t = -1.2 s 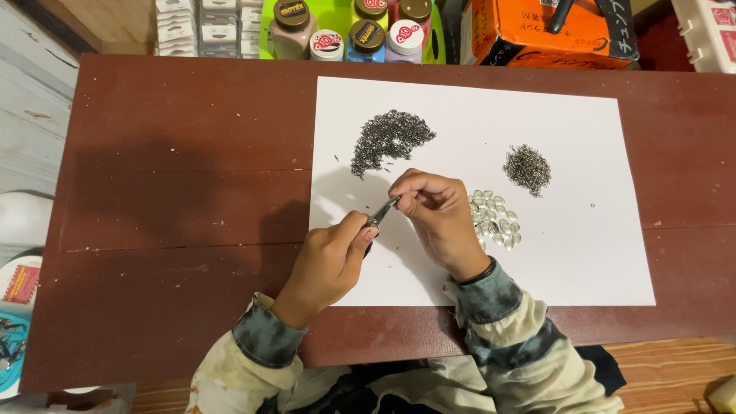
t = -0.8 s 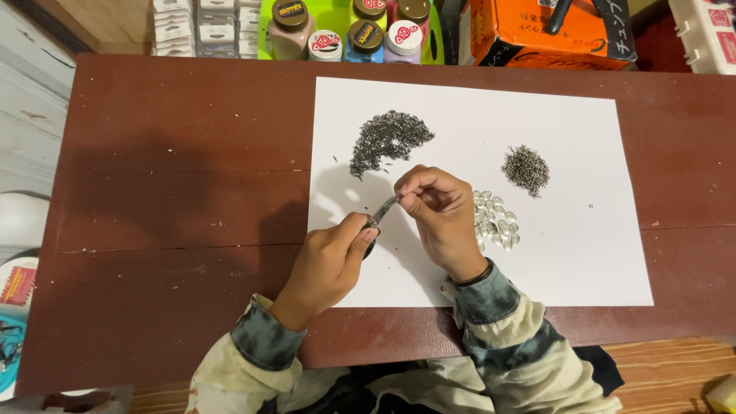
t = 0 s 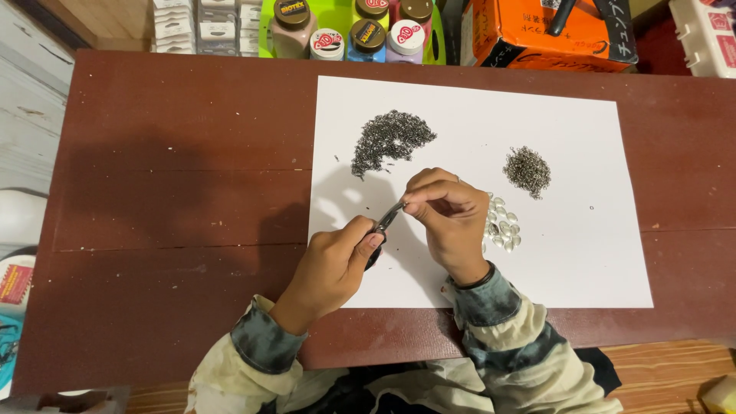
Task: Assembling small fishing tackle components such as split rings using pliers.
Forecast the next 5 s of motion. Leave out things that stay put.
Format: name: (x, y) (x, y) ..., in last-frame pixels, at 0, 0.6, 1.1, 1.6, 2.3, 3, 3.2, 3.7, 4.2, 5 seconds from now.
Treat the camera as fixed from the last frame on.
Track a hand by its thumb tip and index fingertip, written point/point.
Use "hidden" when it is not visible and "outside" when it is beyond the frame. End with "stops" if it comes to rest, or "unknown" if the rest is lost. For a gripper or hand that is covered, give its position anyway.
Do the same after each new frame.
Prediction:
left hand: (373, 232)/(374, 249) (369, 231)/(369, 250) (371, 229)/(373, 249) (373, 229)/(374, 246) (374, 228)/(376, 247) (369, 225)/(371, 242) (371, 225)/(371, 246) (374, 235)/(372, 261) (358, 224)/(363, 224) (364, 230)/(362, 248)
right hand: (398, 200)/(404, 200) (391, 204)/(394, 200) (388, 200)/(392, 197) (393, 197)/(395, 192) (393, 197)/(394, 195) (396, 193)/(404, 177) (399, 192)/(407, 173) (400, 199)/(405, 148) (402, 196)/(414, 139) (402, 195)/(427, 128)

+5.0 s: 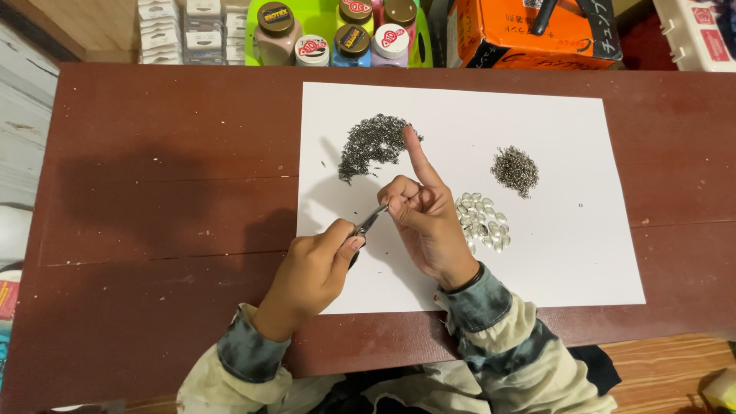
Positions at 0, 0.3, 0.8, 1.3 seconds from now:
black-handled metal pliers: (360, 230) (354, 230) (346, 222) (427, 198)
left hand: (351, 237)/(351, 255) (349, 235)/(348, 252) (341, 230)/(344, 241) (443, 211)/(436, 211)
right hand: (387, 202)/(410, 135) (382, 204)/(408, 134) (384, 200)/(416, 132) (481, 183)/(524, 125)

